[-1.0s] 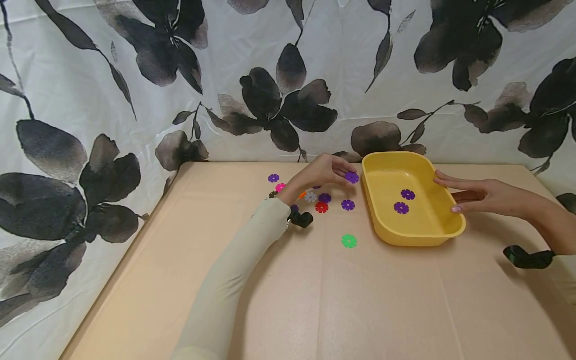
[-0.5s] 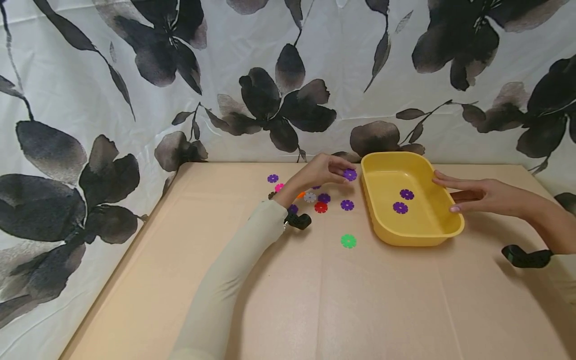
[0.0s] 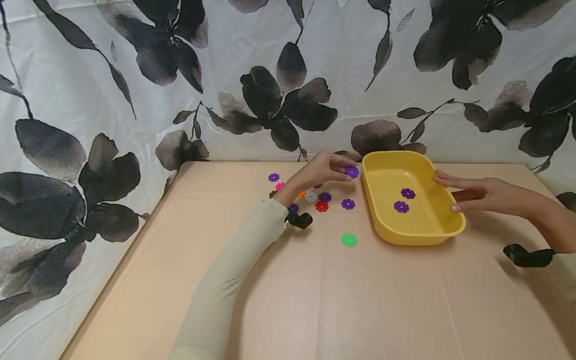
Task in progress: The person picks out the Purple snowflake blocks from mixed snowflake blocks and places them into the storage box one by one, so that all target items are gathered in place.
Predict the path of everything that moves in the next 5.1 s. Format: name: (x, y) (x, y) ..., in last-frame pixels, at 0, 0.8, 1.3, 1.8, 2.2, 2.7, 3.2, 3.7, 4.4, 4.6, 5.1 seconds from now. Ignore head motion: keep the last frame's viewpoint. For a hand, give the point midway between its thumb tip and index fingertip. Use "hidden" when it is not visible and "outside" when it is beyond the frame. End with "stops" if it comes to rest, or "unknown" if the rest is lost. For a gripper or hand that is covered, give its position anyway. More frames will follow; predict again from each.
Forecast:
purple snowflake block: (352, 172) (360, 171) (371, 170) (381, 168) (384, 168) (390, 169) (392, 173) (391, 174) (389, 166) (389, 165) (391, 161)
left hand: (353, 174) (361, 172) (372, 172) (382, 169) (385, 169) (391, 171) (393, 173) (392, 174) (391, 166) stops

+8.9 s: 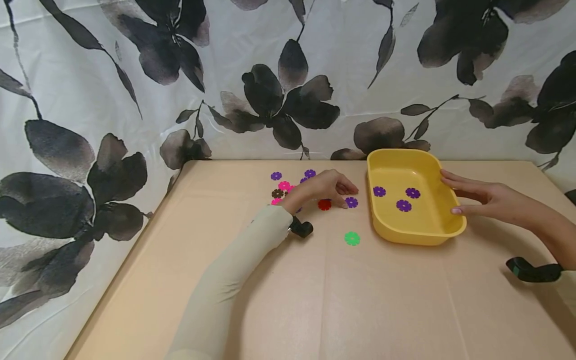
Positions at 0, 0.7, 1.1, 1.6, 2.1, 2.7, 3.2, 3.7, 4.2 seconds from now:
purple snowflake block: (351, 202) (350, 196) (353, 185) (356, 183) (357, 183) (358, 180) (356, 176) (362, 174) (365, 172)
left hand: (353, 199) (351, 196) (354, 187) (358, 184) (359, 182) (360, 179) (358, 177) (365, 174) (367, 173)

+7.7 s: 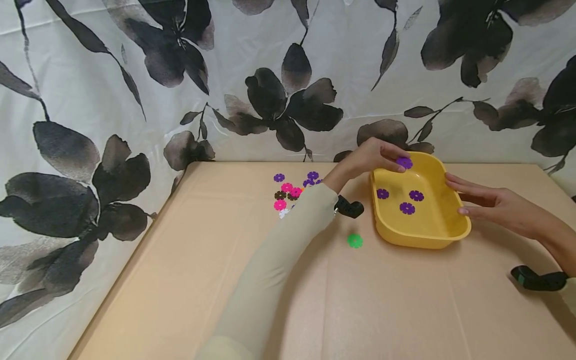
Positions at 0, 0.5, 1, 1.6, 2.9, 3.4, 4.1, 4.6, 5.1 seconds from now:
purple snowflake block: (404, 162) (404, 160) (404, 159) (405, 152) (398, 176) stops
left hand: (407, 164) (409, 161) (408, 160) (408, 153) (408, 152) (372, 159) (320, 186) (304, 198) (300, 206)

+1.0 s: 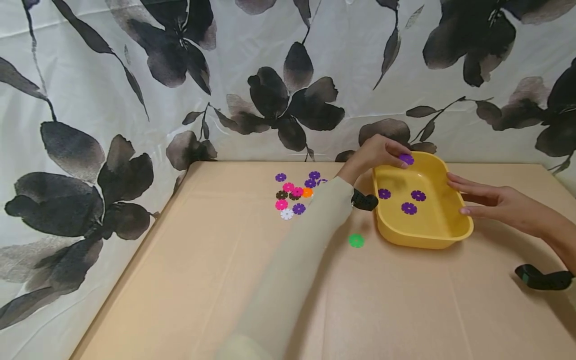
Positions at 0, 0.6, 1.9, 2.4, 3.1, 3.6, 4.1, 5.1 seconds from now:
purple snowflake block: (406, 159) (406, 152) (400, 176) stops
left hand: (410, 159) (410, 152) (410, 152) (374, 158) (321, 186) (306, 197) (302, 206) (306, 205)

